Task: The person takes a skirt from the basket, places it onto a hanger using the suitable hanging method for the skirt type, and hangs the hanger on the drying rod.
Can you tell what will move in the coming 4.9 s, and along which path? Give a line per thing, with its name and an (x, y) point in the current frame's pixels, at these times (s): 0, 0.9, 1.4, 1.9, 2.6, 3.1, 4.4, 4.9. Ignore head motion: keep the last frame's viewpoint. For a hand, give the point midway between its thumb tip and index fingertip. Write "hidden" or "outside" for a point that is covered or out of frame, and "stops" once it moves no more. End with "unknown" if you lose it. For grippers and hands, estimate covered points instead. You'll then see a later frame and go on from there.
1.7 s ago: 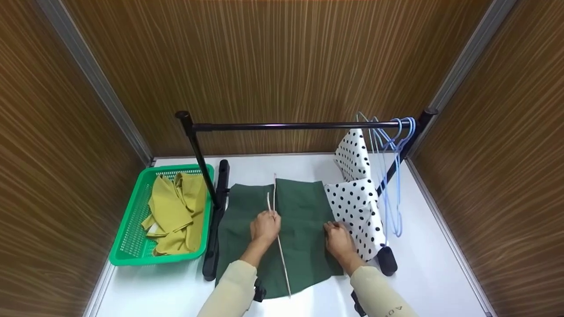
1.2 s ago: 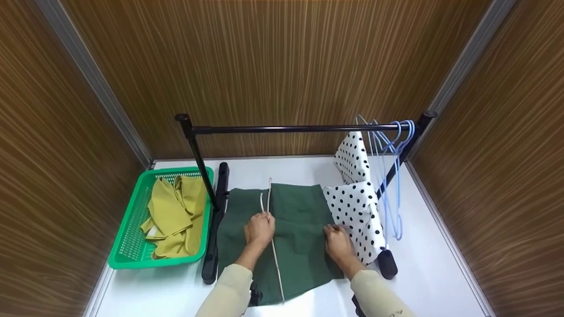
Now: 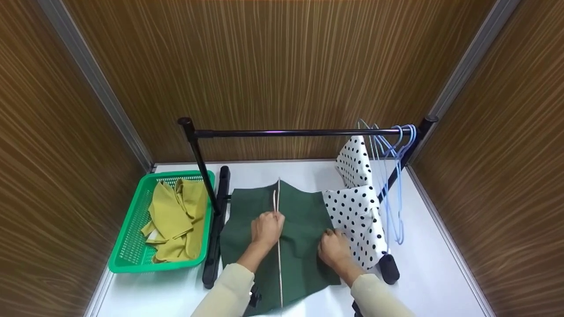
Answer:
dark green skirt: (284, 244) (289, 237) (289, 237) (291, 230) (313, 203) (336, 191) (343, 211) (336, 211)
pink hanger: (279, 236) (289, 228) (293, 227) (304, 212) (334, 174) (362, 159) (373, 171) (360, 172)
left hand: (282, 218) (292, 203) (297, 203) (277, 211) (221, 228) (209, 247) stops
right hand: (327, 237) (295, 259) (299, 251) (312, 242) (339, 214) (368, 199) (384, 193) (391, 144)

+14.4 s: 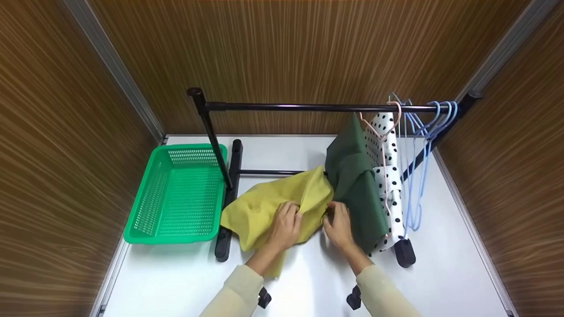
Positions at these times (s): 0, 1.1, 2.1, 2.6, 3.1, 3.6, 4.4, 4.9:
mustard yellow skirt: (273, 211) (282, 222) (273, 229) (272, 228) (273, 228) (275, 229) (279, 236) (279, 240)
left hand: (306, 210) (296, 209) (301, 204) (308, 203) (307, 204) (303, 200) (290, 196) (292, 196)
right hand: (331, 208) (333, 196) (324, 202) (317, 201) (315, 198) (308, 200) (314, 206) (318, 211)

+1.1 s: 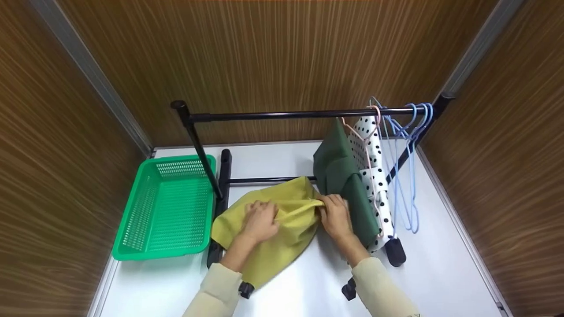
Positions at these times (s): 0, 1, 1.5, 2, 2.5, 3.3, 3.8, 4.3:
mustard yellow skirt: (273, 229) (265, 236) (264, 236) (264, 235) (266, 237) (270, 243) (270, 246) (272, 249)
left hand: (286, 215) (291, 210) (298, 208) (297, 209) (293, 206) (280, 202) (281, 202) (264, 198)
right hand: (322, 200) (314, 206) (307, 206) (305, 203) (297, 206) (304, 211) (308, 215) (321, 216)

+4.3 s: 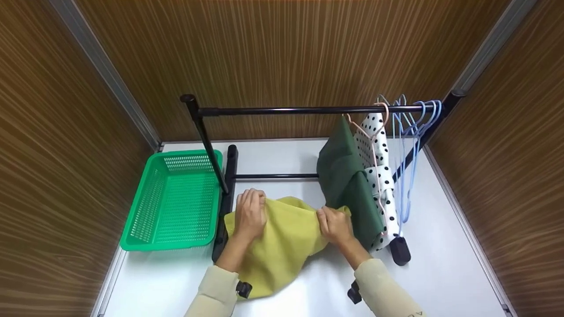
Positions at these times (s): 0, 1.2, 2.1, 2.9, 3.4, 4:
mustard yellow skirt: (278, 244) (277, 247) (282, 244) (288, 238) (296, 247) hidden
left hand: (270, 193) (301, 210) (285, 199) (279, 194) (300, 206) unknown
right hand: (326, 212) (313, 206) (330, 196) (340, 190) (314, 207) unknown

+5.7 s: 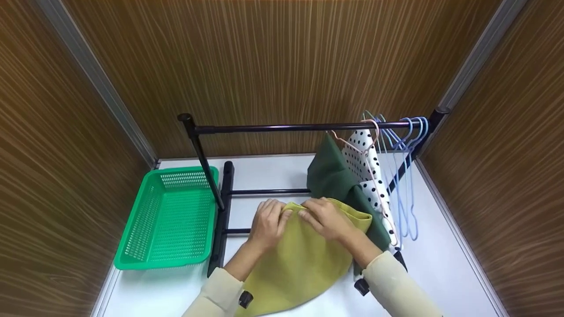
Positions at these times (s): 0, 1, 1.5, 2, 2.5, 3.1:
mustard yellow skirt: (298, 259) (301, 257) (302, 254) (304, 251) (305, 249) hidden
left hand: (294, 208) (296, 213) (291, 217) (288, 220) (285, 221) unknown
right hand: (304, 208) (301, 205) (310, 196) (320, 189) (325, 184) unknown

